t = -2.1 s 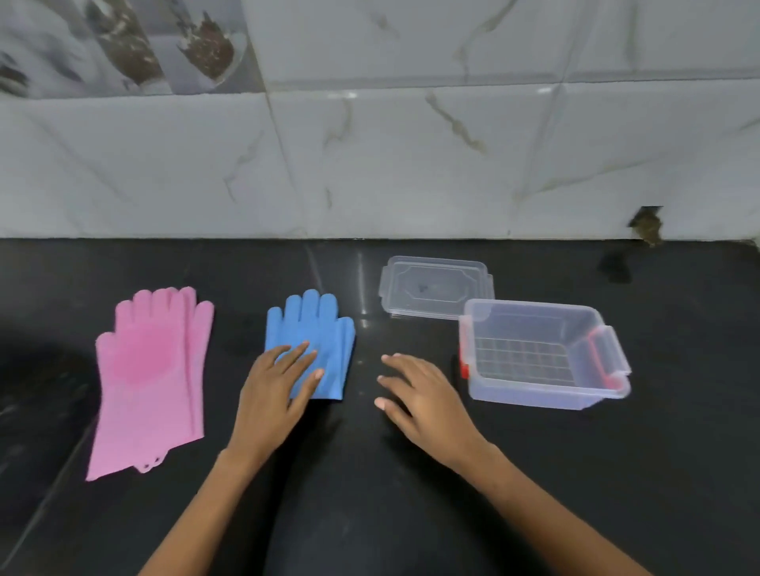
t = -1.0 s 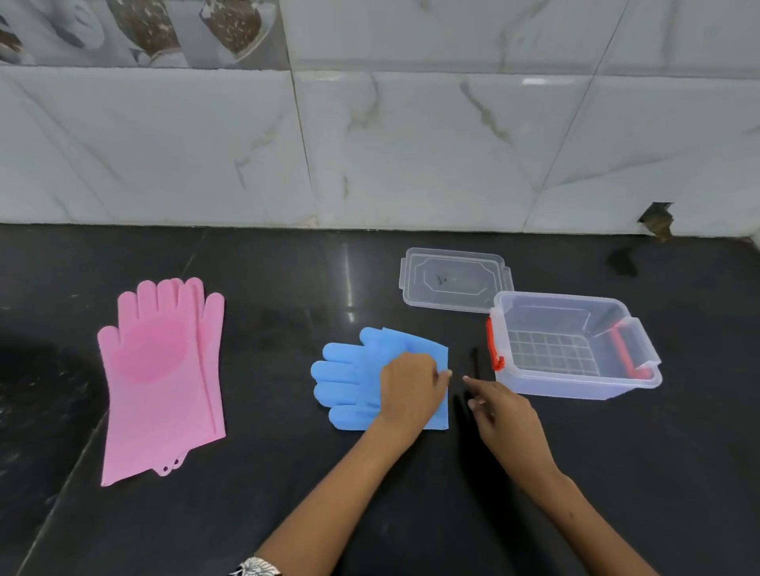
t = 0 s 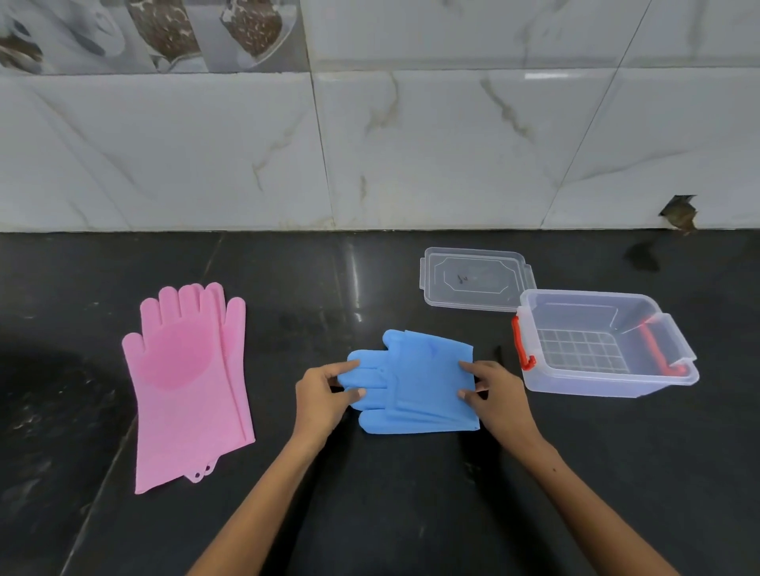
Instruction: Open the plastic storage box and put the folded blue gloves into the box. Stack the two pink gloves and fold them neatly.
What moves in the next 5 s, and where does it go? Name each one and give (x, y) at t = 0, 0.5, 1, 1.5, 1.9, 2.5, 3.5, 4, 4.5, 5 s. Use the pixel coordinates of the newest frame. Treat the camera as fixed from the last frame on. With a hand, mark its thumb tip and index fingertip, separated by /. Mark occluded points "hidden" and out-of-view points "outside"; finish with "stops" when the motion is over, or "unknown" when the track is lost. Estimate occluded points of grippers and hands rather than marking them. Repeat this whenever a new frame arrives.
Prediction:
folded blue rubber gloves: (411, 384) (415, 374) (564, 308) (605, 329) (602, 330) (591, 330) (572, 341) (572, 343) (584, 345) (584, 345)
left hand: (363, 392)/(356, 361) (363, 375)/(354, 339) (506, 304)/(495, 263) (557, 329)/(537, 295) (586, 310)/(584, 270) (601, 351)/(590, 303) (579, 364)/(568, 322) (576, 366)/(568, 330) (567, 305)/(566, 308) (271, 383)/(266, 360)
right hand: (462, 391)/(464, 360) (466, 375)/(467, 343) (631, 320)/(632, 279) (667, 339)/(661, 306) (658, 339)/(652, 304) (630, 355)/(609, 306) (604, 364)/(581, 323) (607, 354)/(585, 331) (612, 319)/(581, 305) (332, 382)/(325, 369)

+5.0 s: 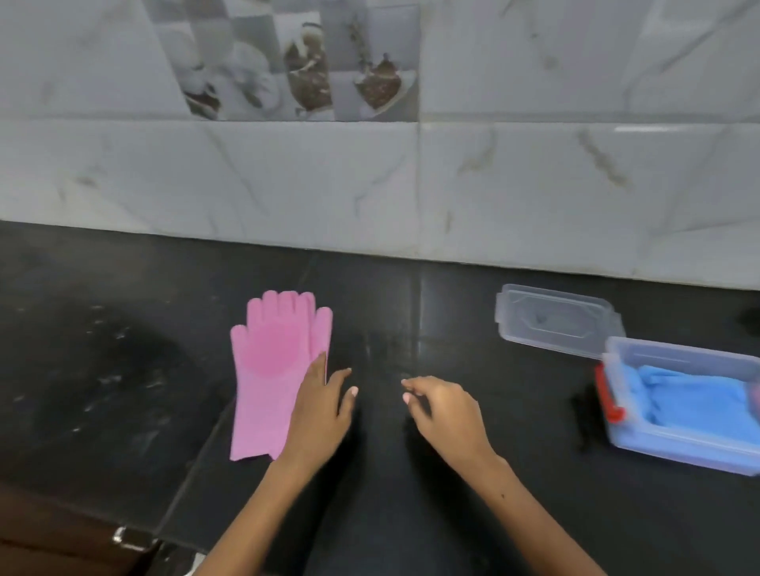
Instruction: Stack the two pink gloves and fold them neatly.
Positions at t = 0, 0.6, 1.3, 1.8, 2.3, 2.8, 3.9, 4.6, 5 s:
pink rubber glove: (273, 374) (284, 378) (314, 386) (389, 411) (383, 408) (396, 411) (422, 406) stops
pink rubber glove: (319, 341) (319, 341) (319, 341) (319, 341) (319, 341) (319, 341) (288, 371) (297, 378) (333, 406)
left hand: (352, 384)/(348, 363) (245, 367)/(253, 352) (282, 360)/(295, 335) (352, 380)/(363, 365) (379, 405)/(383, 368) (396, 408)/(402, 371) (317, 365)/(315, 336) (311, 379)/(308, 347) (341, 406)/(343, 371)
right hand: (407, 392)/(400, 380) (297, 354)/(307, 351) (354, 356)/(346, 348) (425, 394)/(438, 378) (389, 400)/(402, 373) (427, 389)/(436, 369) (350, 365)/(357, 345) (327, 371)/(325, 371) (370, 400)/(376, 408)

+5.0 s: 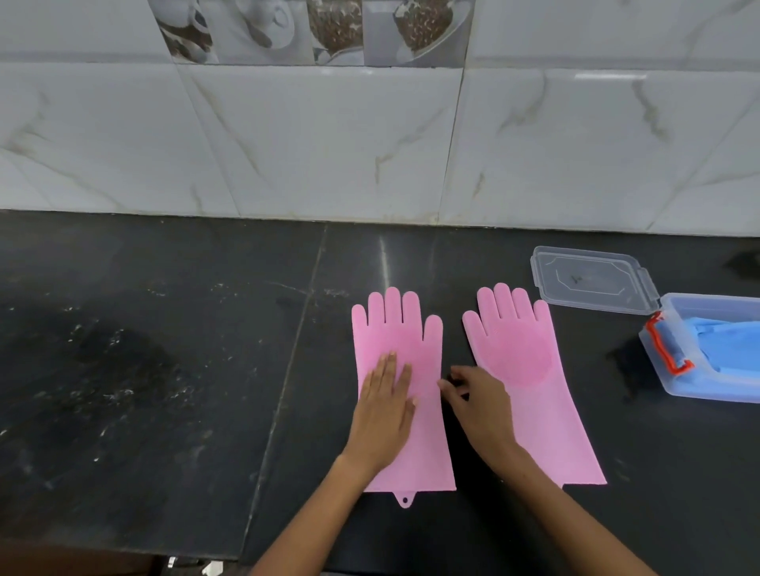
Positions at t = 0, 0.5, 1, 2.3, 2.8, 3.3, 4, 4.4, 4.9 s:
pink rubber glove: (530, 387) (530, 387) (530, 387) (530, 387) (545, 400) (550, 402) (514, 384) (420, 399) (415, 395)
left hand: (410, 391)/(404, 354) (414, 376)/(403, 339) (438, 383)/(432, 343) (464, 362)/(459, 342) (567, 365)/(550, 367) (548, 355)/(541, 366) (454, 323)/(461, 324) (375, 355)/(378, 361) (380, 338)/(374, 328)
right hand: (441, 381)/(447, 388) (454, 346)/(448, 351) (490, 369)/(489, 339) (556, 420)/(559, 398) (572, 451)/(568, 446) (565, 454)/(557, 440) (507, 420)/(505, 399) (411, 420)/(416, 411) (449, 337)/(452, 335)

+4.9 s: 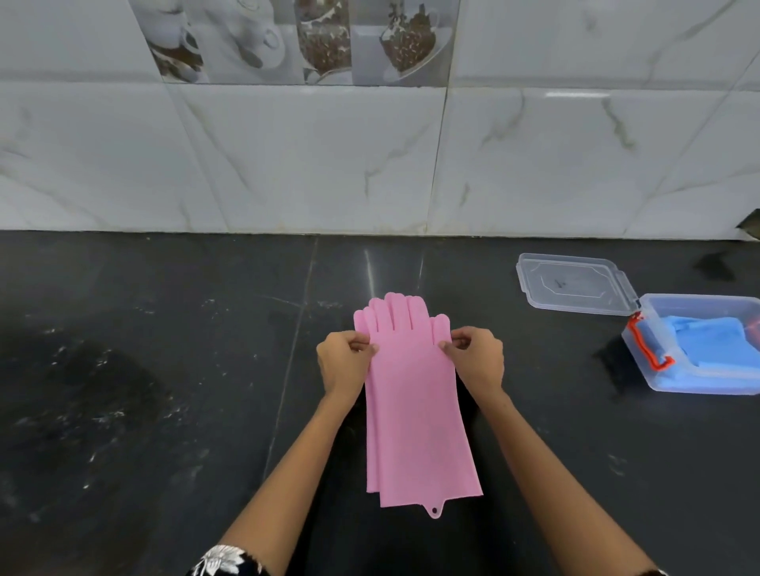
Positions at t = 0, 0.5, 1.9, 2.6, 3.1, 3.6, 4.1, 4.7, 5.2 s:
pink rubber glove: (416, 401) (403, 389) (406, 392) (405, 392) (404, 390) (405, 377) (401, 346) stops
pink rubber glove: (372, 416) (372, 416) (404, 398) (406, 392) (405, 386) (406, 371) (402, 339) stops
left hand: (377, 347)/(370, 338) (370, 358)/(362, 352) (376, 423)/(369, 420) (351, 425)/(369, 398) unknown
right hand: (444, 344)/(446, 341) (442, 368)/(448, 366) (460, 437)/(453, 432) (452, 411)/(433, 394) (452, 413)/(439, 401) (448, 389)/(445, 388) (445, 373)/(443, 379) (396, 358)/(394, 328) (398, 393)/(396, 365)

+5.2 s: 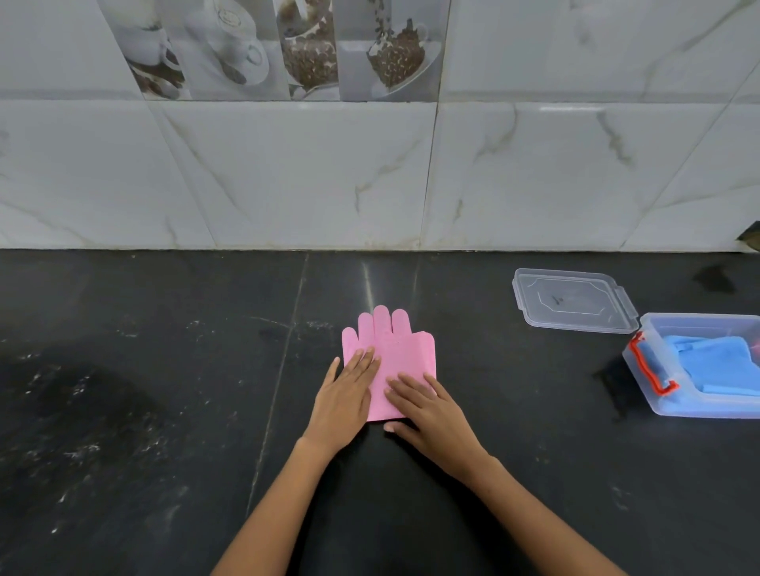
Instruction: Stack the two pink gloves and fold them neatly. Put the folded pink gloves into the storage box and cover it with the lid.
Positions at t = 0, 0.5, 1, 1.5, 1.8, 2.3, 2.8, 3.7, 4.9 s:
pink rubber glove: (389, 368) (414, 416) (411, 418) (418, 422) (424, 410) (432, 410) (432, 411) (433, 413) (556, 375)
pink rubber glove: (389, 368) (414, 416) (411, 418) (418, 422) (424, 410) (432, 410) (432, 411) (433, 413) (556, 375)
left hand: (364, 381)/(377, 350) (399, 451)/(399, 412) (403, 424)/(401, 387) (392, 395)/(392, 356) (399, 405)/(373, 376) (431, 388)/(420, 350) (423, 402)/(417, 370) (378, 428)/(375, 386) (486, 368)/(488, 325)
right hand: (389, 422)/(388, 391) (429, 486)/(416, 463) (424, 426)/(422, 387) (434, 492)/(423, 474) (484, 435)/(473, 436) (442, 390)/(446, 359) (438, 395)/(445, 363) (489, 423)/(485, 393) (613, 382)/(612, 349)

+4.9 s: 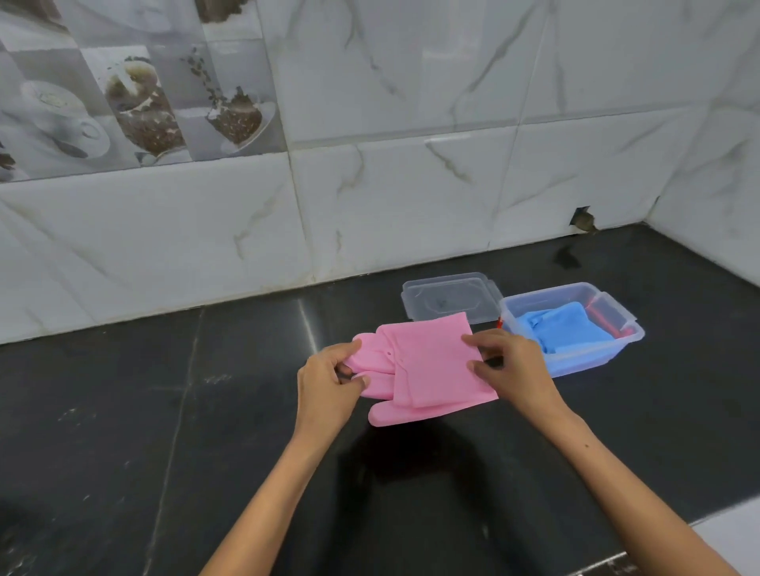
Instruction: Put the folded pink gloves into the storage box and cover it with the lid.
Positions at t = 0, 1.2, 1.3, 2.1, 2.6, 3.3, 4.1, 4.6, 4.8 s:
pink rubber glove: (424, 369) (575, 314) (579, 313) (553, 330) (552, 328) (538, 348) (544, 349) stops
pink rubber glove: (424, 369) (575, 314) (579, 313) (553, 330) (552, 328) (538, 348) (544, 349) stops
left hand: (363, 378)/(358, 339) (546, 315)/(530, 286) (575, 304)/(560, 268) (547, 348)/(537, 314) (548, 345)/(538, 316) (529, 373)/(524, 339) (523, 327)/(519, 314) (431, 325)/(420, 319) (428, 318)/(432, 317)
right hand: (471, 363)/(466, 335) (609, 308)/(589, 290) (584, 310)/(569, 282) (565, 346)/(546, 320) (565, 346)/(544, 320) (565, 365)/(538, 334) (578, 313)/(564, 297) (517, 303)/(511, 303) (515, 303)/(496, 300)

